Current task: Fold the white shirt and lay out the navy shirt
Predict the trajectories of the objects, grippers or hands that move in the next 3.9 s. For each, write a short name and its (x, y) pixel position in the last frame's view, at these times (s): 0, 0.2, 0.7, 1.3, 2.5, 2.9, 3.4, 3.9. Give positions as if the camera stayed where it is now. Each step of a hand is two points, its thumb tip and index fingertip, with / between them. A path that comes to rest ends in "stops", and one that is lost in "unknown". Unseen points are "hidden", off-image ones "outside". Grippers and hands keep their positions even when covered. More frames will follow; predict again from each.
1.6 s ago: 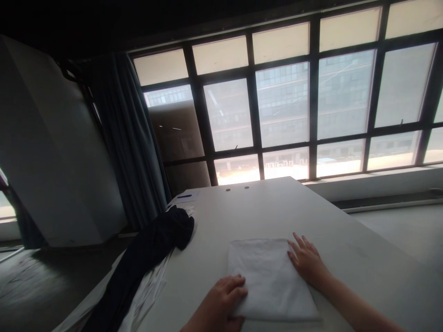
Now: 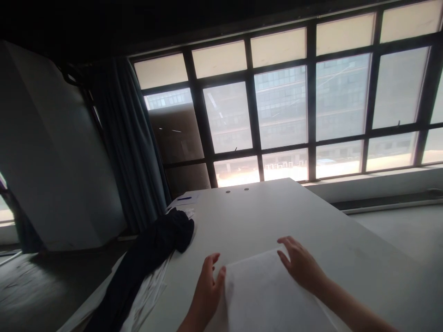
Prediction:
folded white shirt: (267, 297) (266, 289) (271, 286) (273, 270) (317, 217) (316, 212) (313, 210) (314, 209)
left hand: (225, 266)/(221, 256) (251, 309)/(252, 281) (252, 320)/(254, 286) (245, 302)/(243, 273) (243, 309)/(249, 289) (244, 307)/(249, 288) (244, 307)/(250, 291) (243, 308)/(250, 292)
right hand: (280, 251)/(276, 244) (262, 295)/(255, 273) (282, 256)/(282, 243) (259, 293)/(253, 270) (304, 232)/(302, 223) (304, 228)/(304, 219) (305, 227)/(304, 219) (310, 227)/(309, 223)

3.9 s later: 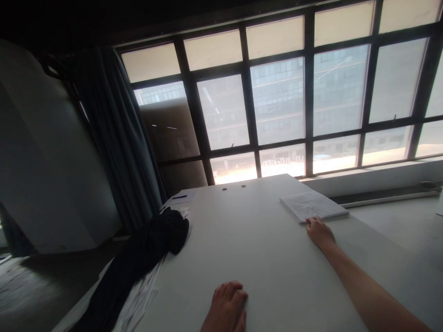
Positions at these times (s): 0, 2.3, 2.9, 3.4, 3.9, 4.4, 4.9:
navy shirt: (138, 256) hidden (150, 262) (261, 299) (259, 288) (239, 266) (242, 246)

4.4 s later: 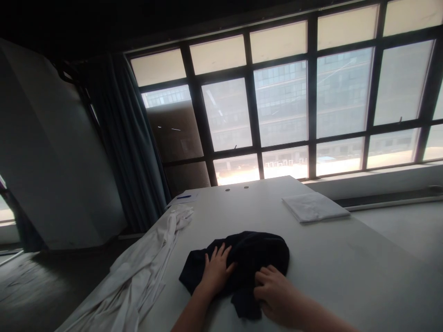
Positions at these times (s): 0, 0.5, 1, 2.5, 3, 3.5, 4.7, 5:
navy shirt: (242, 263) (246, 244) (245, 245) (269, 247) (261, 243) (261, 242) (269, 277) (267, 281)
left hand: (234, 263)/(231, 246) (243, 268)/(239, 253) (204, 265)/(211, 262) (204, 270)/(209, 266) (211, 245)/(212, 243) (224, 248)/(224, 251) (234, 322)/(233, 259) (233, 288)/(228, 261)
right hand: (262, 304)/(259, 303) (310, 243)/(307, 243) (308, 234)/(303, 233) (296, 261)/(293, 261) (297, 229)/(294, 230) (294, 239)/(293, 241) (294, 268)/(289, 250) (290, 263)/(295, 262)

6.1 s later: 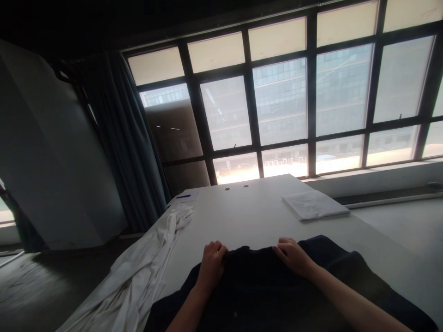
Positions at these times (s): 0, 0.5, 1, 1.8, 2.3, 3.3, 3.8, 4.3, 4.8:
left hand: (223, 257)/(228, 257) (223, 250)/(217, 244) (218, 252)/(222, 247) (215, 265)/(225, 249) (227, 253)/(225, 249) (219, 254)/(219, 241) (224, 258)/(232, 250) (226, 256)/(226, 255) (231, 259)/(229, 243)

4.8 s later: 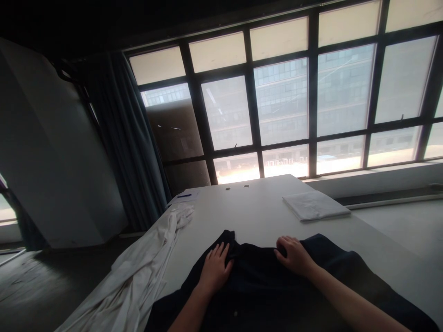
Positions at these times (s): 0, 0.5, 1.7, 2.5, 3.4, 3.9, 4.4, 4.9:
navy shirt: (263, 293) (263, 294) (270, 285) (271, 283) (273, 281) stops
left hand: (232, 258)/(230, 243) (230, 254)/(232, 255) (233, 282)/(225, 253) (237, 274)/(227, 249) (204, 277)/(195, 254) (189, 265)/(182, 272) (212, 256)/(210, 242) (214, 253)/(209, 244)
right hand: (276, 249)/(279, 251) (280, 251)/(279, 253) (329, 225)/(325, 222) (285, 253)/(289, 237) (291, 242)/(292, 230) (318, 234)/(327, 231) (328, 227)/(328, 228) (324, 221)/(317, 214)

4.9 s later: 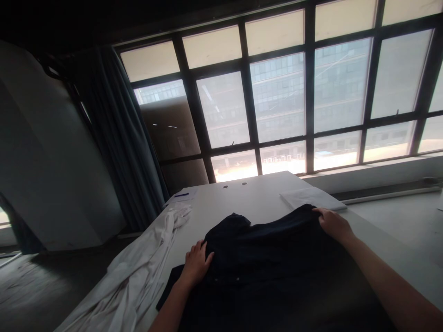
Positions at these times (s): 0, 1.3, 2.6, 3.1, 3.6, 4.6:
navy shirt: (270, 277) (271, 266) (266, 265) (271, 263) (271, 263) (270, 267)
left hand: (211, 252)/(206, 243) (237, 270)/(229, 246) (234, 268)/(232, 248) (229, 286)/(231, 272) (216, 309)/(220, 284) (231, 320)/(232, 320)
right hand: (321, 217)/(313, 211) (274, 235)/(278, 224) (278, 265)/(276, 244) (344, 257)/(342, 248) (350, 264)/(356, 264) (352, 260)/(351, 261)

